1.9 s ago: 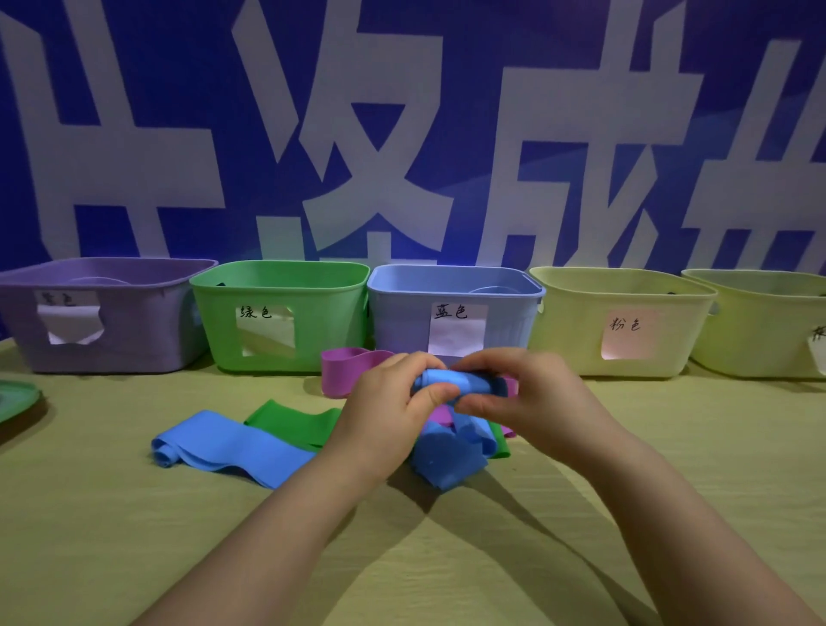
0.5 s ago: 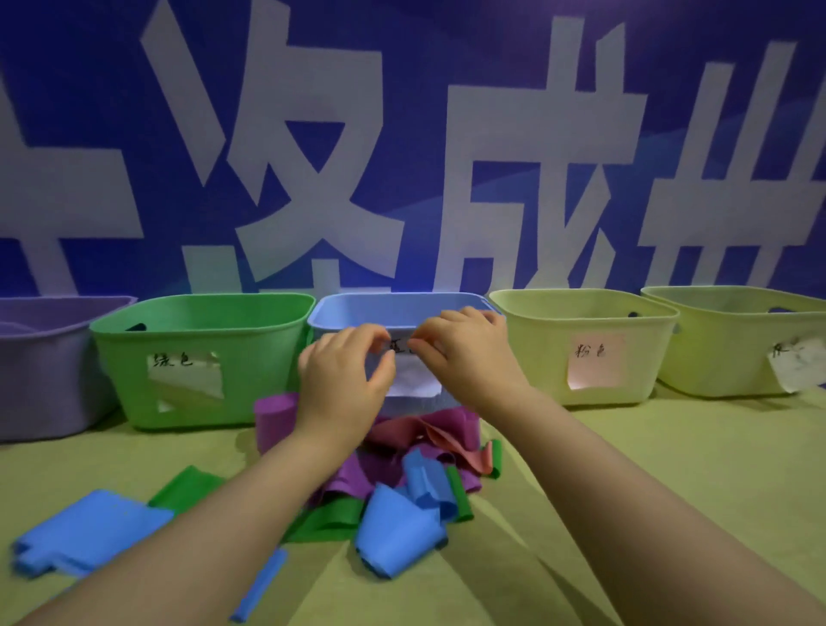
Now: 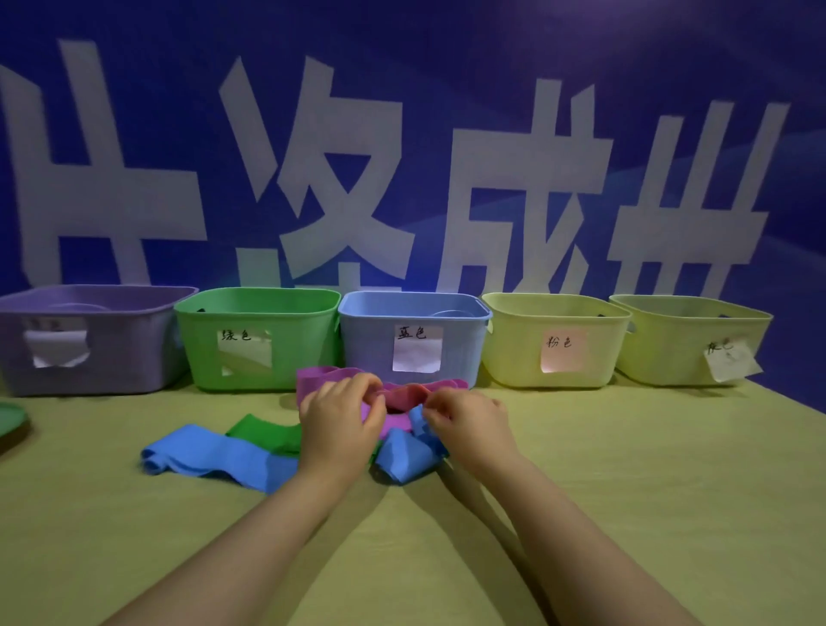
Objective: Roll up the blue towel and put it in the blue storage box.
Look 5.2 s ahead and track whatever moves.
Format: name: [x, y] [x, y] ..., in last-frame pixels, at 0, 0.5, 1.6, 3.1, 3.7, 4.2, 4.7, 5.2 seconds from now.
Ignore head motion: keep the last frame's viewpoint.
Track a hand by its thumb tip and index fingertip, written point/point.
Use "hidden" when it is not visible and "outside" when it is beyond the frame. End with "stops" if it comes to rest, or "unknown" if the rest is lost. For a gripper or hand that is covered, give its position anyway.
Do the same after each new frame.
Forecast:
blue band (towel): [410, 449] [411, 447] [383, 436] [373, 438] [373, 435] stops
left hand: [381, 395]/[380, 397] [375, 403]/[377, 395] [378, 390]/[383, 391] [390, 398]/[392, 389] [389, 394]/[389, 388] [383, 380]/[378, 388] [394, 391]/[392, 384] [382, 377]/[385, 385]
right hand: [428, 401]/[420, 401] [429, 394]/[430, 409] [387, 386]/[387, 382] [384, 391]/[387, 393] [383, 388]/[382, 390] [379, 392]/[380, 382] [390, 383]/[388, 386] [386, 388]/[388, 387]

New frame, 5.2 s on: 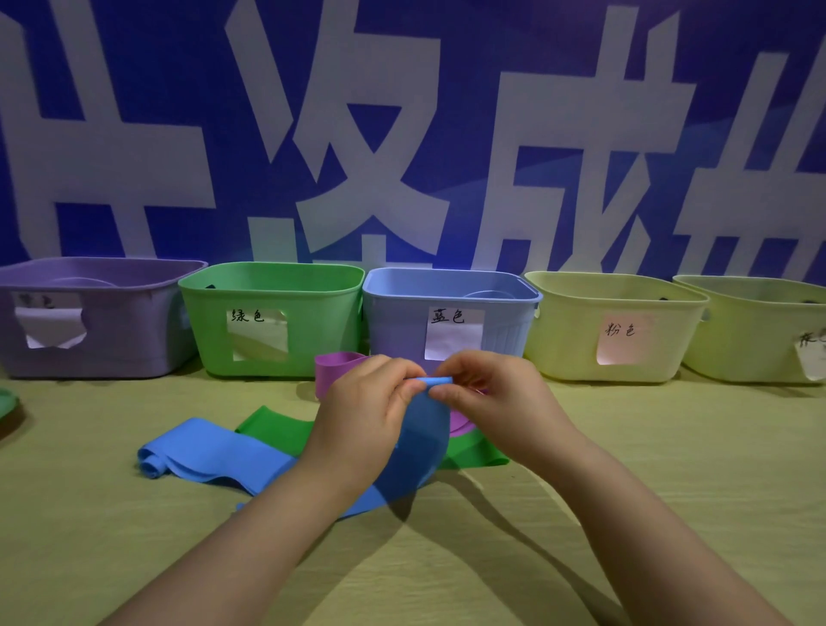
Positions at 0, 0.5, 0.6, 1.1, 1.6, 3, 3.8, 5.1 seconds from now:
blue band (towel): [418, 441] [414, 442] [414, 441] [413, 440] [412, 440] [413, 441] [413, 434] [413, 418]
left hand: [422, 373]/[423, 381] [432, 381]/[425, 382] [432, 379]/[421, 382] [432, 388]/[428, 375] [420, 378]/[425, 366] [422, 369]/[419, 374] [434, 372]/[427, 356] [433, 376]/[421, 376]
right hand: [425, 386]/[428, 385] [433, 372]/[440, 405] [420, 378]/[420, 383] [431, 379]/[429, 377] [436, 367]/[432, 387] [419, 382]/[424, 359] [429, 367]/[431, 366] [428, 357]/[421, 354]

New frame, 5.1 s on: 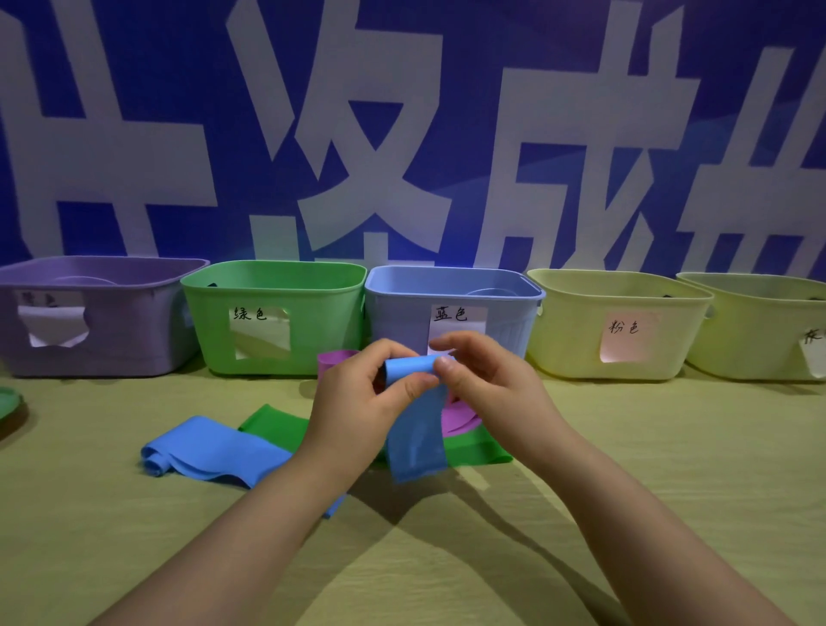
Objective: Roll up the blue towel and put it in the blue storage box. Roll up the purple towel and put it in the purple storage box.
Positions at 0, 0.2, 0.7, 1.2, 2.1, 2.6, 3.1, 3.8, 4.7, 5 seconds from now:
blue band (towel): [417, 416] [423, 423] [424, 418] [429, 389] [429, 365] [430, 366] [453, 322] hidden hidden hidden
purple band (towel): [333, 361] [333, 361] [333, 361] [333, 361] [333, 361] [333, 361] [333, 361] [333, 361] [452, 369] [484, 339]
left hand: [437, 374]/[425, 374] [454, 384]/[423, 381] [442, 361]/[421, 373] [445, 382]/[429, 371] [439, 373]/[422, 376] [444, 375]/[431, 371] [457, 335]/[449, 313] [445, 286]/[439, 254] [452, 376]/[448, 375] [466, 362]/[447, 338]
right hand: [432, 355]/[425, 351] [429, 360]/[427, 365] [437, 350]/[429, 358] [430, 348]/[440, 385] [427, 368]/[430, 354] [436, 354]/[438, 377] [454, 330]/[455, 308] [461, 280]/[457, 266] [510, 376]/[496, 353] [488, 341]/[479, 313]

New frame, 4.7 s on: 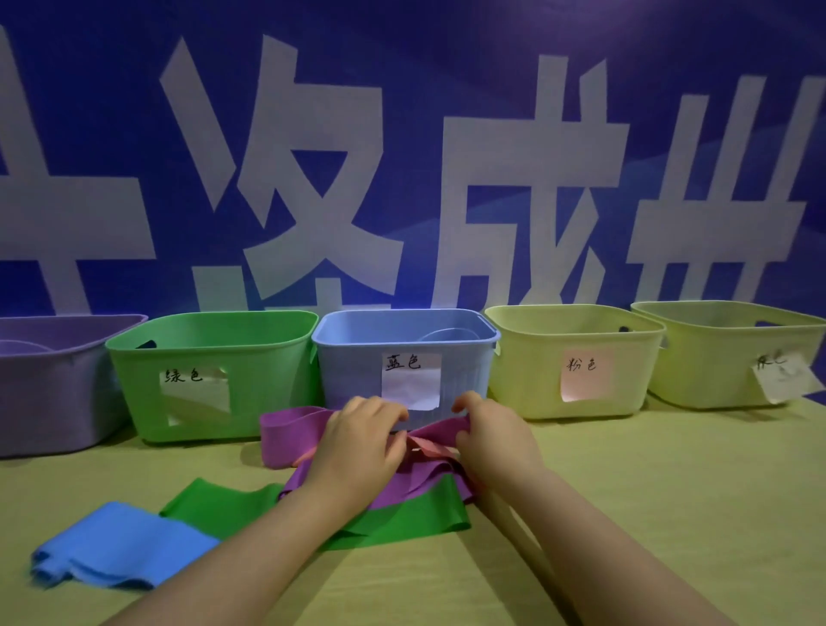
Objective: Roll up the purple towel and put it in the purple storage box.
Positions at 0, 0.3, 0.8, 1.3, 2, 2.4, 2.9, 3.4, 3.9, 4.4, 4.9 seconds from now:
purple band (towel): [387, 436] [407, 409] [360, 383] [376, 416] [385, 503] [377, 508] [373, 510] [382, 517] [370, 521] [374, 519] [371, 513]
left hand: [403, 433]/[401, 430] [413, 419]/[397, 390] [338, 368]/[338, 329] [413, 408]/[400, 368] [388, 450]/[387, 445] [383, 456]/[387, 448] [383, 447]/[377, 455] [402, 462]/[390, 456] [388, 466]/[383, 465] [397, 458]/[377, 460] [399, 457]/[378, 466]
right hand: [467, 426]/[452, 401] [436, 393]/[427, 362] [411, 356]/[384, 321] [405, 368]/[393, 366] [403, 439]/[400, 443] [388, 451]/[393, 447] [392, 445]/[395, 442] [395, 444]/[393, 453] [386, 467]/[391, 473] [398, 445]/[396, 472] [393, 447]/[395, 452]

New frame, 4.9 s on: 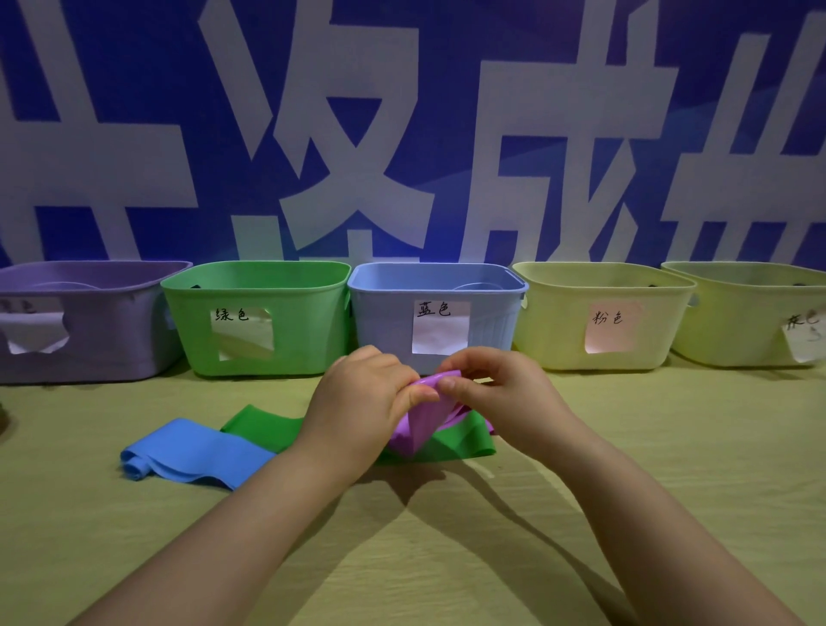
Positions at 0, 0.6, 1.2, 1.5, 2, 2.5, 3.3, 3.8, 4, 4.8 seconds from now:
purple band (towel): [425, 410] [431, 411] [428, 409] [424, 407] [428, 401] [427, 394] [425, 379] [428, 382] [426, 374] [421, 385]
left hand: [438, 382]/[415, 394] [443, 392]/[432, 378] [439, 380]/[427, 384] [425, 371]/[426, 374] [434, 380]/[428, 376] [419, 370]/[428, 376] [428, 376]/[430, 364] [429, 372]/[436, 360] [426, 375]/[429, 364] [429, 372]/[428, 354]
right hand: [431, 375]/[435, 377] [435, 380]/[437, 382] [436, 368]/[440, 393] [427, 386]/[428, 374] [434, 373]/[432, 383] [433, 380]/[424, 362] [432, 366]/[427, 385] [432, 369]/[432, 371] [438, 354]/[434, 375] [444, 347]/[437, 380]

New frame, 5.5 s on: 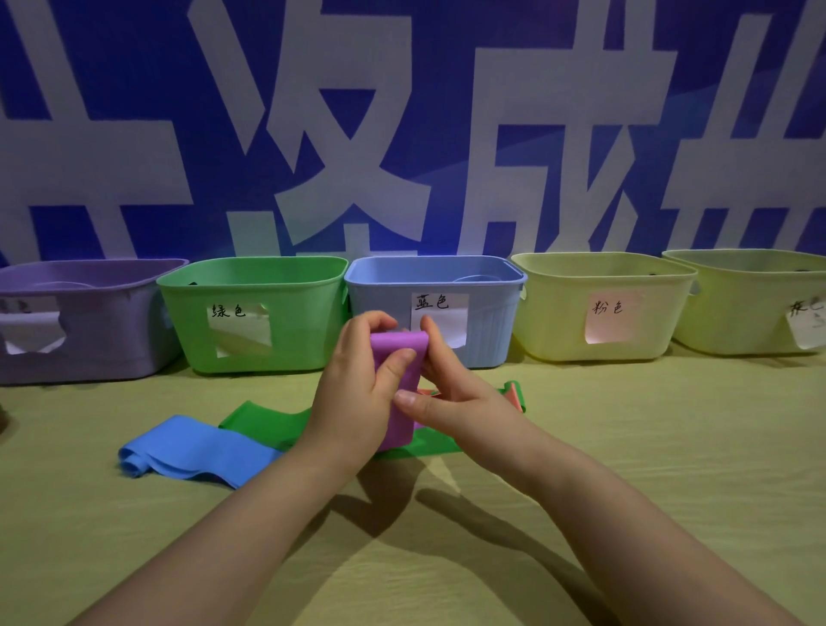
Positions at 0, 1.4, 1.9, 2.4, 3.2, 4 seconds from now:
purple band (towel): [400, 381] [417, 389] [408, 382] [417, 382] [418, 399] [417, 402]
left hand: [407, 348]/[399, 326] [431, 365]/[421, 357] [424, 343]/[402, 361] [428, 364]/[425, 347] [435, 366]/[424, 346] [437, 367]/[429, 353]
right hand: [392, 395]/[415, 315] [435, 338]/[432, 384] [416, 360]/[411, 347] [438, 336]/[431, 373] [435, 335]/[422, 343] [438, 332]/[426, 377]

